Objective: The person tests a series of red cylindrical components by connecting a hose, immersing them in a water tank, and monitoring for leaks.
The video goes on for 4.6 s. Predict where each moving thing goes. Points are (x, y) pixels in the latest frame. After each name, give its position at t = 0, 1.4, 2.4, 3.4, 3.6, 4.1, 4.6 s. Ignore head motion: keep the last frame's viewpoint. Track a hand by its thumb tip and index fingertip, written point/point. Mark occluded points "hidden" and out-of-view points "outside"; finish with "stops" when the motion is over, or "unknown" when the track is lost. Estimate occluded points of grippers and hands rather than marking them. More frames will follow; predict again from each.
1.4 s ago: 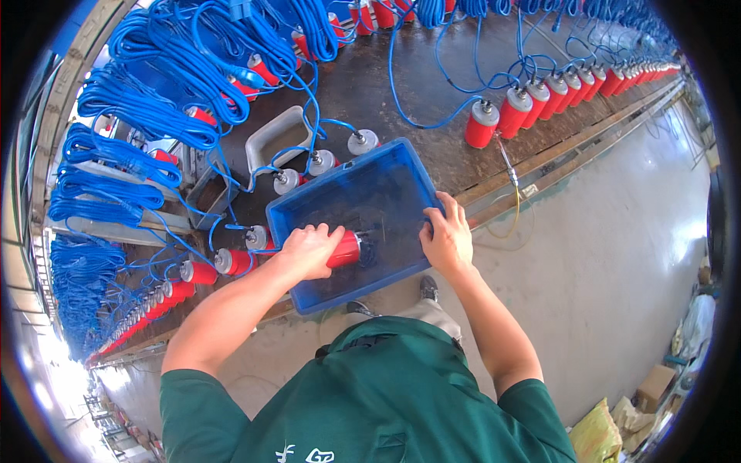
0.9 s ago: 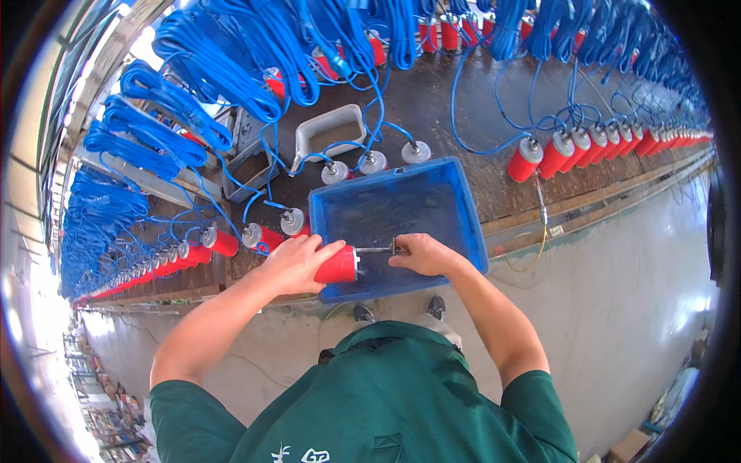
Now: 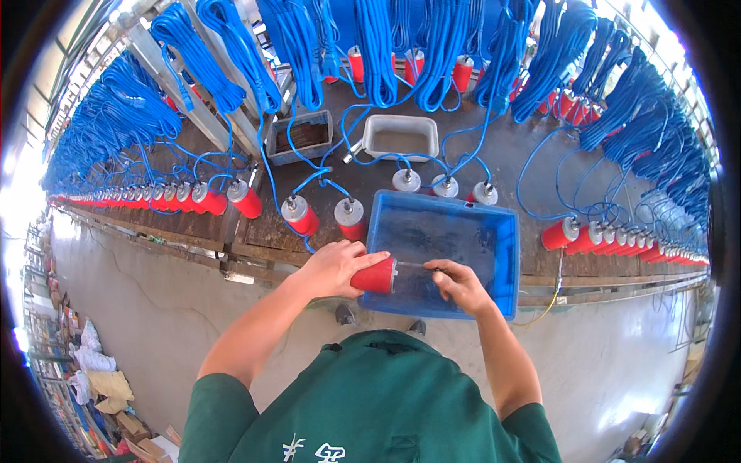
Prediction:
red cylindrical pump motor: (366, 273) (369, 275) (369, 276) (365, 271) (365, 273) (286, 261) (273, 210)
metal T-handle valve stem: (419, 266) (412, 268) (411, 268) (404, 263) (406, 268) (437, 269) (454, 282)
left hand: (357, 289)/(387, 250) (360, 292)/(390, 252) (360, 292)/(390, 253) (342, 280)/(318, 240) (344, 275)/(336, 261) (287, 255)/(270, 243) (287, 207)/(266, 189)
right hand: (435, 269)/(426, 263) (412, 269)/(417, 265) (413, 274)/(421, 263) (385, 284)/(394, 266) (383, 289)/(394, 263) (413, 278)/(424, 257) (432, 282)/(442, 269)

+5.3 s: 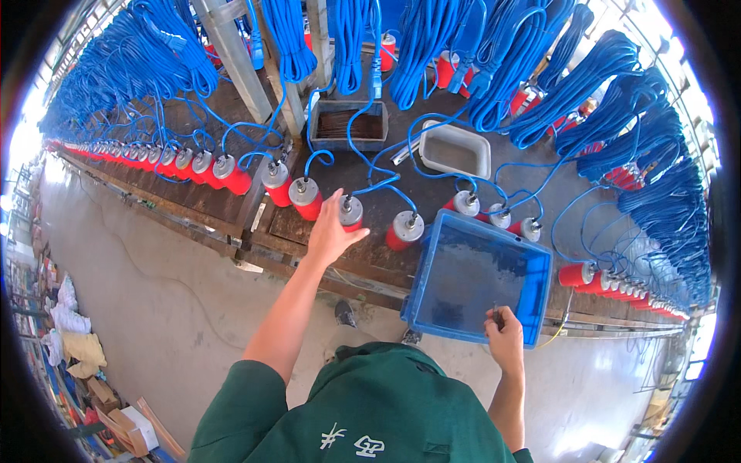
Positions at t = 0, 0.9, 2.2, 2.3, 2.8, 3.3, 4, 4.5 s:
red cylindrical pump motor: (350, 214) (398, 289) stops
metal T-handle valve stem: (498, 317) (487, 322) (453, 311) (452, 310) (452, 310) (449, 308) (454, 313) (446, 310)
left hand: (364, 223)/(339, 187) (381, 267)/(377, 263) (377, 259)/(382, 261) (377, 259)/(381, 260) (383, 261)/(385, 263) unknown
right hand: (490, 315)/(492, 311) (493, 329)/(490, 318) (464, 316)/(459, 306) (467, 315)/(460, 305) (472, 304)/(458, 308) (465, 301)/(462, 300) (472, 305)/(469, 295) (462, 302)/(461, 301)

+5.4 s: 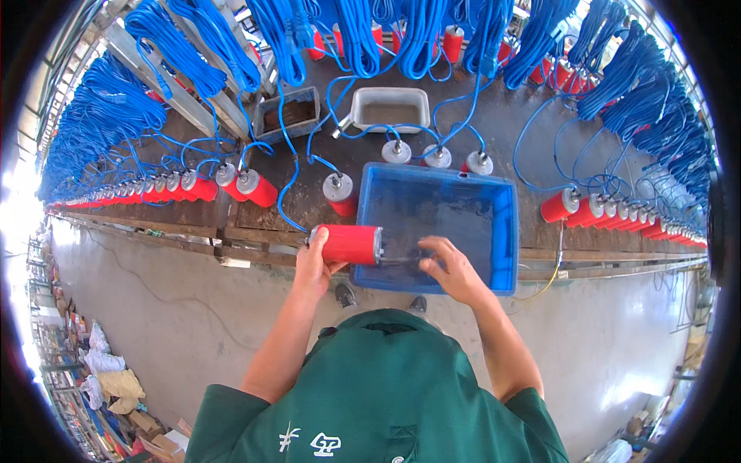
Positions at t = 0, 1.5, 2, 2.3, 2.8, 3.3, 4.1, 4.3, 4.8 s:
red cylindrical pump motor: (347, 244) (342, 242) (334, 242) (333, 243) (344, 240) (347, 241) (349, 242) (351, 242) (418, 236)
metal T-handle valve stem: (405, 260) (392, 260) (389, 258) (388, 258) (402, 253) (406, 252) (408, 252) (406, 254) (436, 254)
metal air chuck with yellow hose: (560, 247) (560, 247) (556, 251) (562, 246) (510, 291) (448, 292) (452, 291) (530, 270) (561, 280)
left hand: (323, 224)/(334, 226) (312, 226)/(323, 225) (302, 226)/(312, 224) (296, 229)/(309, 227) (313, 225)/(325, 224) (319, 226)/(332, 225) (323, 228)/(330, 226) (335, 230)/(327, 223) (412, 220)/(401, 219)
right hand: (424, 253)/(425, 248) (415, 243)/(414, 258) (556, 244)/(560, 245) (554, 247)/(558, 242) (504, 250)/(503, 247) (444, 243)/(434, 244) (447, 243)/(442, 240) (536, 235)/(538, 215) (554, 277)/(548, 287)

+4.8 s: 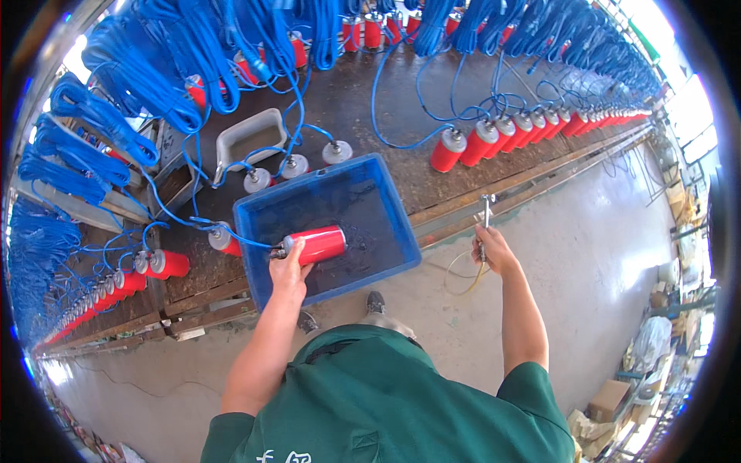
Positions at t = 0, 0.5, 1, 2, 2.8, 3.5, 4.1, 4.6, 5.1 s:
red cylindrical pump motor: (314, 245) (316, 243) (320, 259) stops
metal T-handle valve stem: (336, 255) (365, 243) (369, 256) stops
metal air chuck with yellow hose: (485, 222) (477, 200) (470, 196) stops
left hand: (301, 234)/(296, 236) (296, 256)/(292, 253) (290, 270)/(286, 277) (287, 276)/(284, 289) (278, 278)/(285, 286) stops
right hand: (478, 222)/(476, 234) (474, 207)/(476, 196) (469, 206)/(471, 191) (404, 234)/(405, 208) stops

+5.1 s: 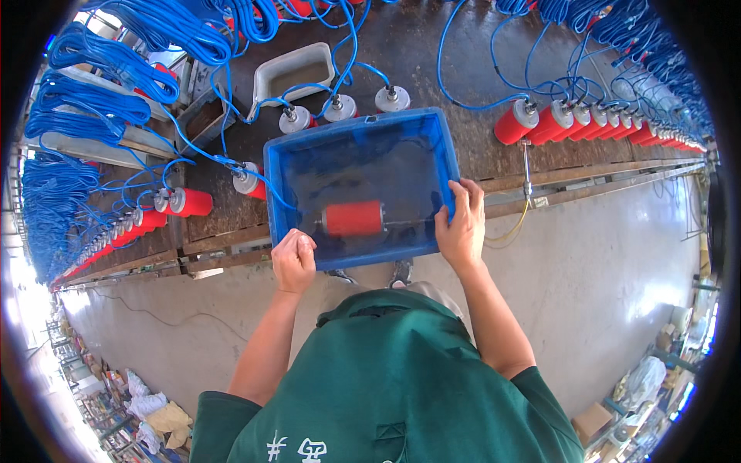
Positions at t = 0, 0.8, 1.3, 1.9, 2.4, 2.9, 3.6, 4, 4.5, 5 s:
red cylindrical pump motor: (353, 218) (349, 220) (361, 215) (348, 213) (302, 219) (271, 232) (279, 229) stops
metal T-handle valve stem: (408, 223) (404, 223) (410, 223) (382, 222) (356, 221) (329, 223) (348, 219) (344, 220) stops
left hand: (303, 232)/(310, 244) (286, 214)/(304, 215) (354, 228)/(362, 195) (333, 226)/(360, 185) (286, 244)/(310, 190) (272, 248)/(272, 201) (276, 248)/(278, 201) stops
right hand: (447, 205)/(455, 177) (456, 205)/(461, 179) (453, 204)/(461, 177) (447, 202)/(458, 177) (361, 209)/(373, 208) (340, 228)/(328, 209) (347, 226)/(350, 217) (342, 229)/(334, 210) (344, 229)/(339, 215) (336, 231)/(336, 218)

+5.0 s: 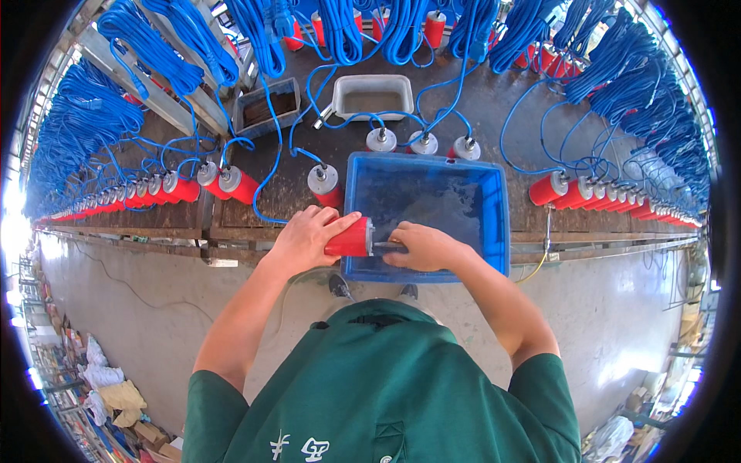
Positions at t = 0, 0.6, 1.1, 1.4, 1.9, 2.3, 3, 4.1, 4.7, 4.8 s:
red cylindrical pump motor: (342, 236) (343, 238) (344, 236) (344, 236) (335, 236) (334, 233) (263, 184) (269, 178) stops
red cylindrical pump motor: (325, 184) (325, 184) (325, 184) (325, 184) (325, 184) (325, 184) (325, 184) (327, 182) (314, 199) (320, 207)
metal T-handle valve stem: (391, 245) (386, 245) (387, 245) (395, 227) (384, 230) (387, 230) (446, 252) (452, 266) (437, 266) (435, 264)
left hand: (335, 251)/(358, 210) (336, 253)/(360, 211) (337, 253)/(362, 210) (337, 253)/(362, 210) (316, 243)/(288, 211) (316, 225)/(312, 207) (284, 179)/(257, 162) (342, 191)/(317, 159) (304, 196)/(283, 178) (304, 198)/(290, 186)
right hand: (397, 249)/(396, 238) (387, 252)/(394, 243) (389, 253)/(399, 243) (391, 240)/(400, 223) (363, 246)/(367, 221) (365, 247)/(371, 225) (435, 255)/(438, 249) (452, 270)/(453, 255) (441, 275)/(440, 258) (440, 274)/(438, 257)

